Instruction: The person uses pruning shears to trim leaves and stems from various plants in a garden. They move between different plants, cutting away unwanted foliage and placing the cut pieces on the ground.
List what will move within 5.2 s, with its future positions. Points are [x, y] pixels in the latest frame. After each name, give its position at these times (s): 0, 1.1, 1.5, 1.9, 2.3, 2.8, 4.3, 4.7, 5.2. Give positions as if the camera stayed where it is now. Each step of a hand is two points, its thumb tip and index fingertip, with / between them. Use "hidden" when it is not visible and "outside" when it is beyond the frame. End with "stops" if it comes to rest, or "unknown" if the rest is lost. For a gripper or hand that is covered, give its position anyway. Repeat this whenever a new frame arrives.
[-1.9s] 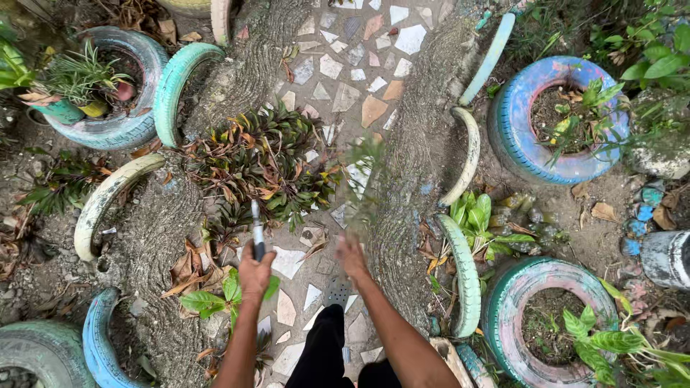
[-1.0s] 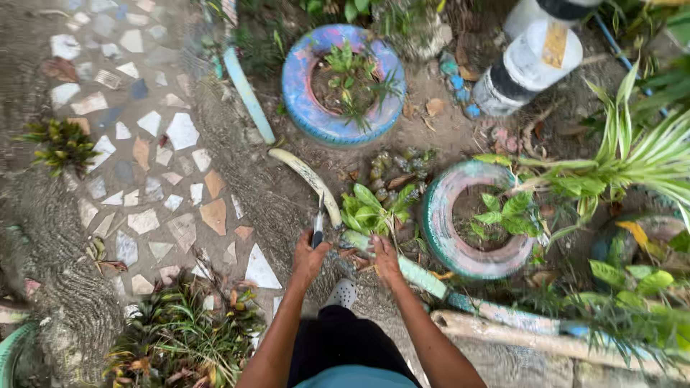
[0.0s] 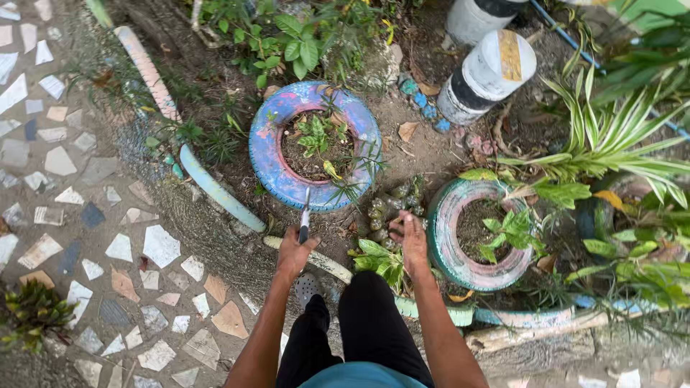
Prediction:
pruning shears: [305, 219] [434, 141] [492, 116] [486, 117] [485, 114] [501, 132] [511, 141] [504, 140] [516, 138]
stem with wilted yellow-brown leaves: hidden [505, 185] [505, 185] [505, 185] [505, 185] [505, 185] [505, 185] [508, 179] [529, 164]
left hand: [318, 238]/[304, 231] [433, 147]/[423, 139] [487, 123]/[478, 119] [475, 121]/[475, 115] [480, 115]/[475, 111] [497, 132]/[493, 133] [503, 141]/[511, 136] [495, 140]/[501, 137] [506, 138]/[512, 136]
right hand: [408, 217]/[400, 213] [477, 192]/[470, 194] [517, 172]/[510, 176] [495, 141]/[488, 148] [497, 132]/[490, 137] [486, 149]/[479, 151] [477, 164]/[501, 162] [480, 172]/[489, 167] [507, 162]/[510, 159]

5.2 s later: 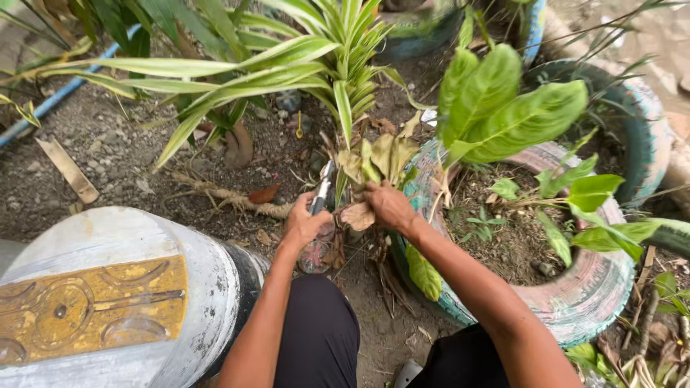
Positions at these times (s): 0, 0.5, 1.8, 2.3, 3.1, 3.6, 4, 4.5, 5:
pruning shears: [322, 191] [365, 152] [352, 221] [283, 179] [312, 183] [315, 172] [310, 175] [309, 179] [299, 173]
stem with wilted yellow-brown leaves: [379, 164] [526, 159] hidden hidden hidden hidden hidden hidden hidden
striped long-leaved dracaena plant: [341, 65] [341, 65] [341, 65] [341, 65] [337, 70] [328, 77] [337, 79] [346, 67] [345, 63]
left hand: [328, 217]/[314, 196] [385, 173]/[374, 150] [353, 242]/[337, 237] [299, 198]/[279, 191] [323, 207]/[299, 195] [326, 188]/[303, 180] [320, 192]/[300, 184] [317, 197]/[295, 184] [311, 191]/[303, 192]
right hand: [378, 207]/[369, 199] [526, 206]/[521, 197] unknown

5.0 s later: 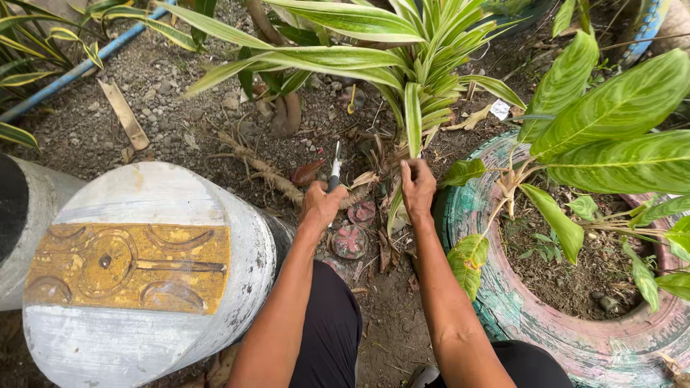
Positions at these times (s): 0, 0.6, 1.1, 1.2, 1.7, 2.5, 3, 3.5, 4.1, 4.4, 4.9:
pruning shears: [334, 172] [368, 231] [376, 222] [376, 222] [394, 227] [389, 226] [396, 230] [397, 231] [410, 235] stops
striped long-leaved dracaena plant: [420, 73] [405, 75] [389, 73] [389, 72] [407, 68] [406, 74] [427, 70] [428, 71] [432, 75] [419, 67] [414, 68]
left hand: [344, 195]/[334, 193] [368, 213]/[372, 222] [378, 222]/[387, 221] [376, 222]/[387, 221] [396, 224]/[405, 226] [394, 222]/[397, 223] [400, 225]/[401, 224] [396, 226]/[399, 226] [411, 229]/[413, 226] [408, 225]/[412, 225] [415, 231]/[417, 231]
right hand: [402, 166]/[409, 169] [378, 156]/[382, 158] [368, 154]/[384, 156] [368, 154]/[390, 156] [391, 150]/[412, 157] [389, 160]/[410, 158] [399, 153]/[421, 158] [402, 159]/[416, 167] [410, 156]/[430, 165] [407, 149]/[421, 154] [408, 140]/[428, 149]

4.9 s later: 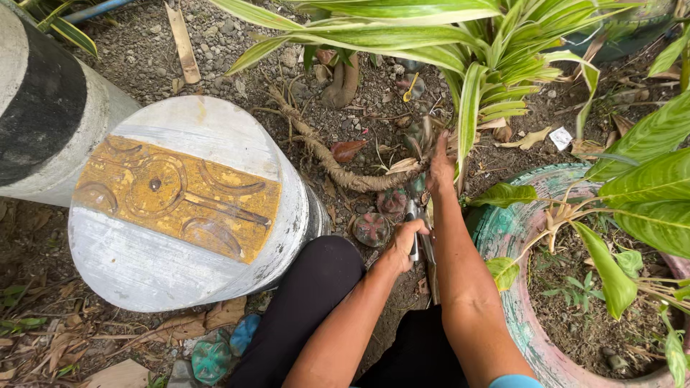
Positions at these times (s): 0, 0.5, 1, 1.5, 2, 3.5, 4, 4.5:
pruning shears: [417, 228] [413, 230] [410, 228] [410, 227] [411, 227] [391, 215] [385, 220] [396, 231]
striped long-leaved dracaena plant: [483, 59] [458, 57] [449, 63] [454, 61] [448, 59] [425, 55] [427, 68] [441, 68]
left hand: [424, 228]/[425, 230] [416, 231]/[423, 231] [410, 228]/[418, 225] [415, 218]/[419, 221] [416, 221]/[418, 225] [379, 198]/[403, 220] [378, 202]/[393, 215] [393, 218]/[407, 233]
right hand: [443, 134]/[450, 151] [427, 130]/[428, 140] [418, 133]/[418, 138] [417, 129]/[415, 133] [418, 126]/[414, 130] [404, 132]/[404, 145] [407, 135]/[406, 141] [418, 126]/[408, 138]

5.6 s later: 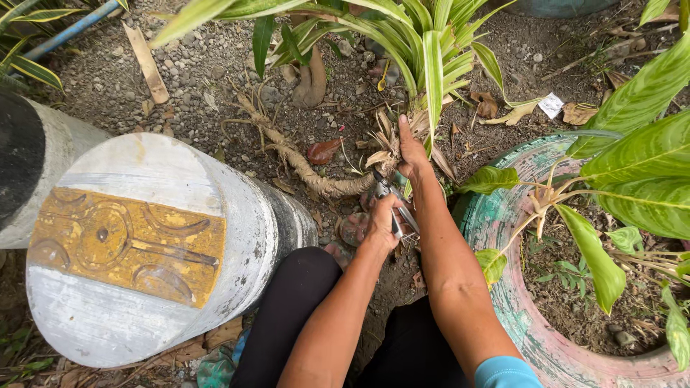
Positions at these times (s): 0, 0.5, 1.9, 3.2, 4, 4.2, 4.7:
pruning shears: [392, 203] [377, 210] [616, 338] [437, 255] [495, 205] [503, 200] [496, 177]
striped long-leaved dracaena plant: [429, 48] [424, 67] outside hidden hidden hidden hidden
broad-leaved green dieffenbachia plant: [609, 170] [609, 170] [609, 170] [609, 170] outside outside outside
left hand: [400, 198]/[401, 201] [382, 197]/[386, 200] [642, 359]/[617, 338] [446, 272]/[434, 262] [476, 218]/[483, 194] [491, 200]/[493, 191] [501, 204]/[496, 194]
right hand: [404, 114]/[388, 126] [412, 156]/[410, 162] outside [517, 224]/[519, 213] [523, 223]/[529, 201] [528, 212]/[526, 203] [521, 215]/[525, 203]

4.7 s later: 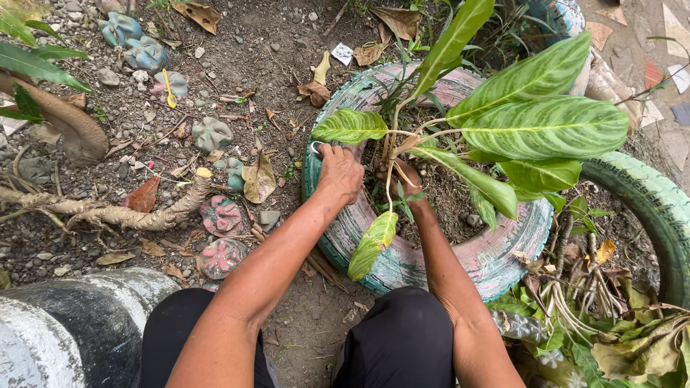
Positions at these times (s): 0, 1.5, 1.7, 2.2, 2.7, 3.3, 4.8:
pruning shears: [332, 156] [338, 168] [338, 167] [353, 172] [294, 174] [345, 198] [320, 197]
broad-leaved green dieffenbachia plant: [469, 124] [452, 101] [426, 95] [423, 96] hidden outside hidden
left hand: [348, 179]/[342, 171] [351, 177]/[347, 172] [350, 178]/[346, 174] [348, 179]/[347, 170] [308, 177]/[298, 183] [352, 213]/[336, 201] [335, 210]/[327, 207]
right hand: [386, 172]/[385, 159] [383, 157]/[378, 151] [383, 154]/[379, 153] [388, 158]/[386, 144] [388, 148]/[395, 141] outside [472, 179]/[473, 176]

